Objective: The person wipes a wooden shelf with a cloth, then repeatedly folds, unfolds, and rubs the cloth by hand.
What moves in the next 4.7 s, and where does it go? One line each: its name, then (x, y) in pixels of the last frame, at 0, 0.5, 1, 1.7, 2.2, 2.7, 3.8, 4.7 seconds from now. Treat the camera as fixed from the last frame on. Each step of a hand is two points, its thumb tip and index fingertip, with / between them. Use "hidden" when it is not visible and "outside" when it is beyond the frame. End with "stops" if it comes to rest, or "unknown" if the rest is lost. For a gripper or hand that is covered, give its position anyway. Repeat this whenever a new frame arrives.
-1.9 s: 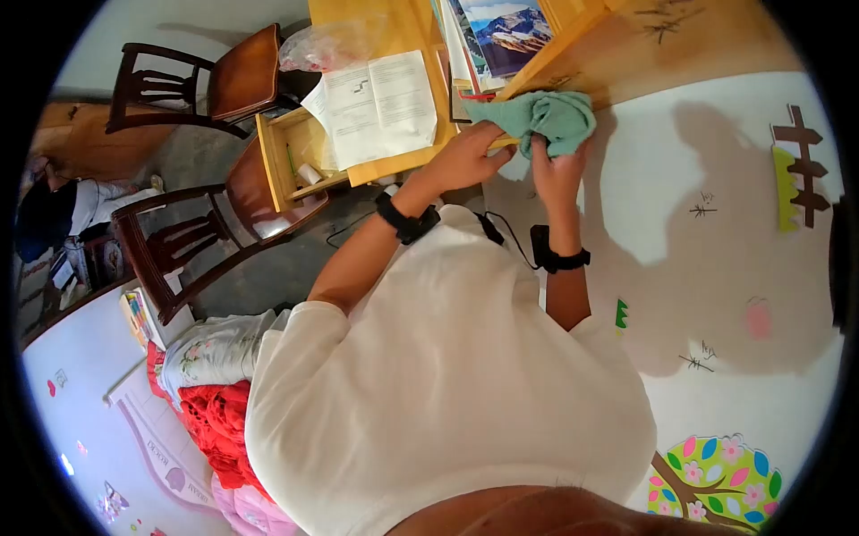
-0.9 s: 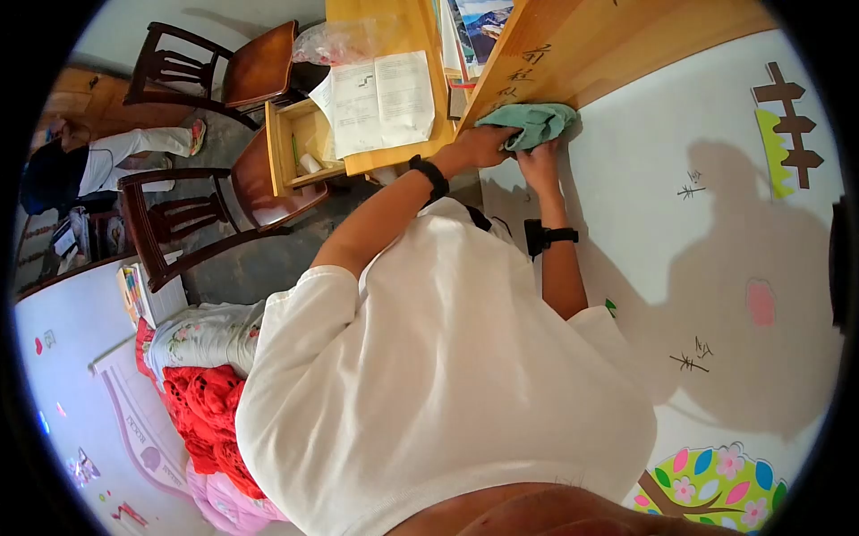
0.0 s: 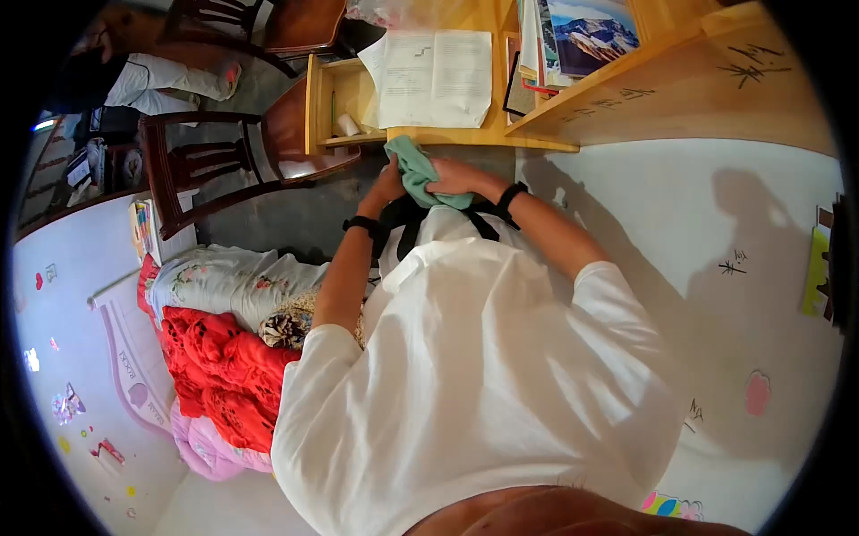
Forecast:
green cloth: (419, 174) (422, 160) (384, 158) (368, 169) (324, 173) (321, 145) (299, 89) (306, 99)
left hand: (415, 187)/(396, 151) (402, 171)/(398, 152) (375, 164)/(379, 144) (373, 188)/(379, 165) (298, 160)/(297, 157) (295, 131)/(290, 120) (287, 98)/(286, 90) (303, 108)/(302, 87)
right hand: (431, 189)/(422, 170) (434, 166)/(444, 137) (385, 169)/(384, 140) (371, 182)/(367, 161) (342, 172)/(348, 163) (336, 171)/(352, 157) (309, 107)/(309, 90) (310, 124)/(322, 109)

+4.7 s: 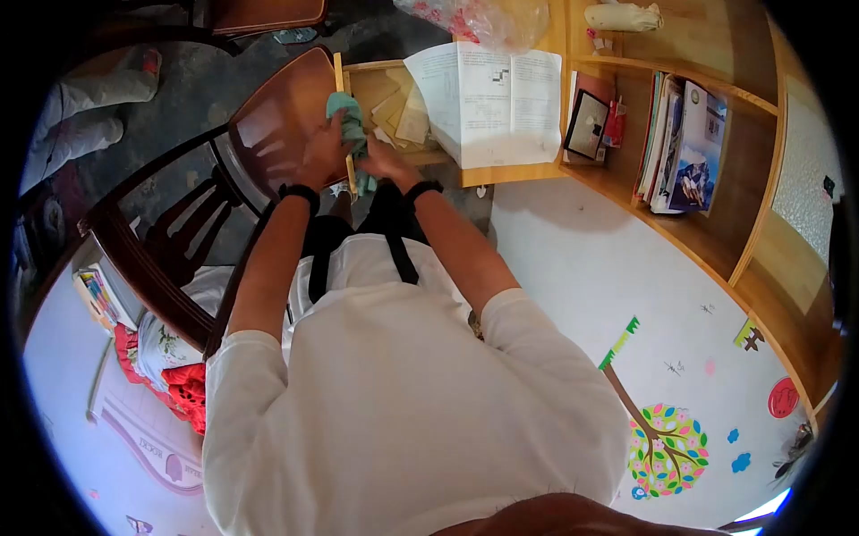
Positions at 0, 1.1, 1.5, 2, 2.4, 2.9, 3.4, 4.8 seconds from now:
green cloth: (348, 125) (350, 172) (345, 196) (343, 201) (340, 138) (346, 154) (362, 206) (539, 217)
left hand: (354, 142)/(343, 109) (332, 178)/(341, 163) (323, 198)/(336, 186) (331, 179)/(329, 176) (345, 163)/(326, 129) (346, 174)/(336, 155) (352, 208)/(356, 207) (525, 234)/(525, 208)
right hand: (360, 159)/(366, 134) (353, 181)/(358, 148) (347, 204)/(342, 175) (347, 214)/(348, 184) (342, 156)/(356, 129) (345, 163)/(361, 142) (362, 215)/(371, 202) (541, 228)/(553, 210)

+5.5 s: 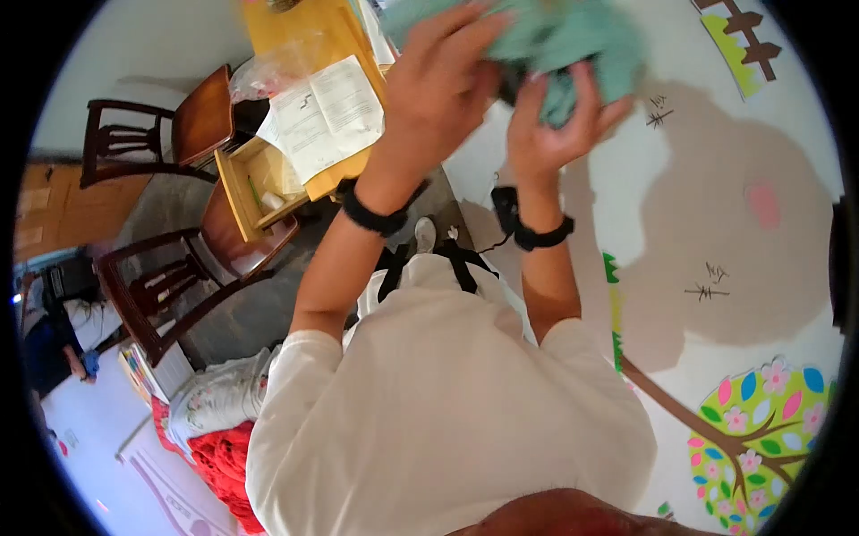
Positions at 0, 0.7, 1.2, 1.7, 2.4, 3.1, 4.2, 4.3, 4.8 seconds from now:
green cloth: (557, 43) (499, 15) (465, 63) (485, 62) (464, 84) (451, 71) (447, 75) (446, 75) (422, 96)
left hand: (491, 44)/(501, 17) (516, 87)/(493, 46) (460, 95)/(454, 95) (458, 79)/(463, 88) (420, 82)/(410, 92) (424, 67)/(406, 83) (424, 103)/(408, 78) (422, 109)/(407, 83) (423, 137)/(423, 107)
right hand: (530, 70)/(569, 55) (525, 34)/(545, 7) (484, 79)/(488, 64) (490, 60)/(519, 37) (494, 70)/(496, 79) (506, 50)/(469, 53) (469, 78)/(477, 64) (474, 85)/(483, 74) (420, 104)/(421, 89)

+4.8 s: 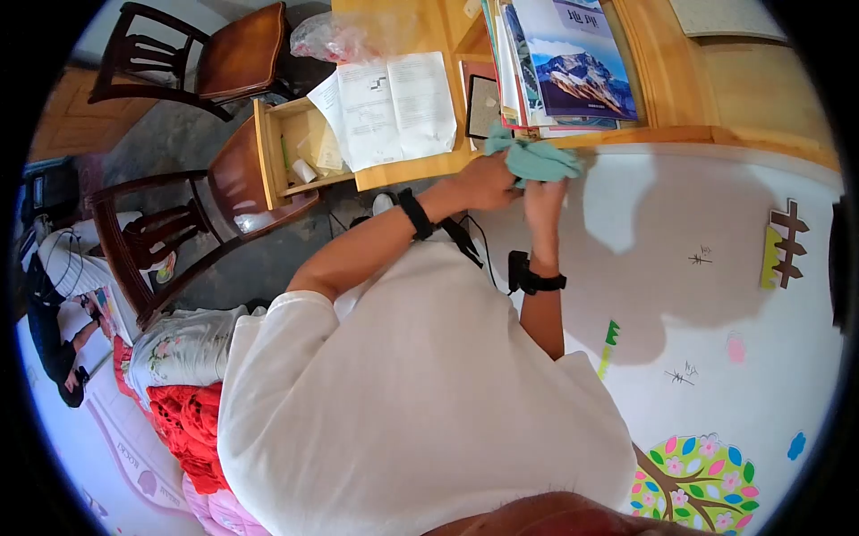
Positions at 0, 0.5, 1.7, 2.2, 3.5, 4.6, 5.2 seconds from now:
green cloth: (534, 158) (570, 168) (520, 169) (454, 197) (403, 195) (416, 187) (373, 196)
left hand: (519, 194)/(528, 165) (533, 176)/(545, 151) (502, 198)/(497, 168) (412, 208)/(405, 199) (370, 218)/(379, 192) (356, 189)/(367, 158) (357, 183)/(365, 158)
right hand: (533, 167)/(539, 153) (541, 172)/(553, 151) (525, 179)/(535, 165) (481, 212)/(478, 192) (412, 200)/(407, 204) (420, 199)/(423, 177) (378, 202)/(381, 190)

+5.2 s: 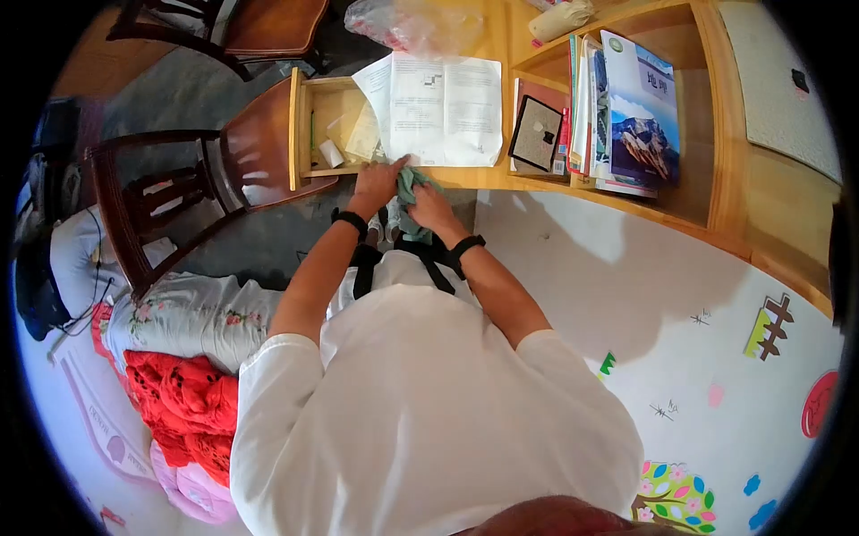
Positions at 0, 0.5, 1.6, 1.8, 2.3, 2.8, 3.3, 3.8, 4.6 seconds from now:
green cloth: (408, 198) (453, 201) (283, 134) (286, 159) (288, 113) (282, 121) (292, 190) (386, 231) (361, 224)
left hand: (396, 183)/(409, 158) (417, 207)/(416, 165) (281, 167)/(276, 137) (290, 194)/(285, 159) (292, 131)/(287, 112) (277, 139)/(281, 112) (278, 207)/(293, 182) (382, 229)/(398, 215) (320, 229)/(315, 212)
right hand: (413, 205)/(417, 193) (456, 205)/(457, 197) (283, 163)/(288, 150) (295, 187)/(300, 161) (298, 124)/(296, 133) (277, 139)/(289, 137) (304, 229)/(310, 224) (391, 242)/(381, 202) (414, 239)/(409, 212)

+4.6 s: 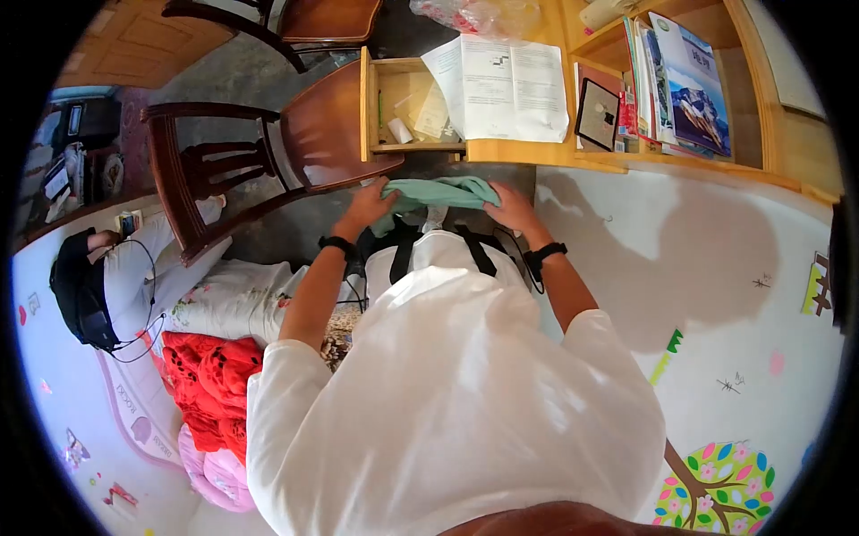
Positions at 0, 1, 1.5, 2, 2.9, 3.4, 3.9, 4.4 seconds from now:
green cloth: (438, 192) (415, 196) (373, 123) (363, 109) (368, 75) (363, 130) (359, 62) (367, 129)
left hand: (395, 195)/(390, 179) (377, 187)/(393, 181) (345, 138)/(364, 127) (342, 115)/(355, 105) (358, 65)/(357, 67) (358, 134)/(359, 132) (352, 68)/(344, 60) (369, 127)/(360, 123)
right hand: (490, 208)/(485, 182) (442, 226)/(452, 218) (380, 135)/(388, 130) (355, 132)/(363, 128) (366, 84)/(380, 65) (373, 172)/(372, 155) (365, 93)/(373, 73) (380, 182)/(379, 169)

